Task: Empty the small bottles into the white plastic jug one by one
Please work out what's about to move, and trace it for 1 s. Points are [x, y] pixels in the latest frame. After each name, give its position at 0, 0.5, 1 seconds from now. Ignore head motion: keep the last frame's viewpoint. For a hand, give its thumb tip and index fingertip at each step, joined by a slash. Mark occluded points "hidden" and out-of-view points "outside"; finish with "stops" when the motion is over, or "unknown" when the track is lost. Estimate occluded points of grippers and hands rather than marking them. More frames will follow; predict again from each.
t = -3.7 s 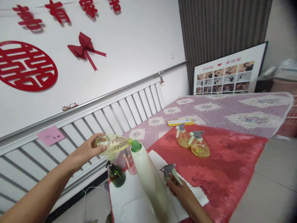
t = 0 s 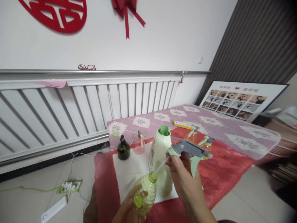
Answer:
grey and green spray head: [188, 152] [154, 165] [145, 167]
right hand: [172, 155]/[173, 151] [147, 172]/[148, 163] [140, 174]/[138, 169]

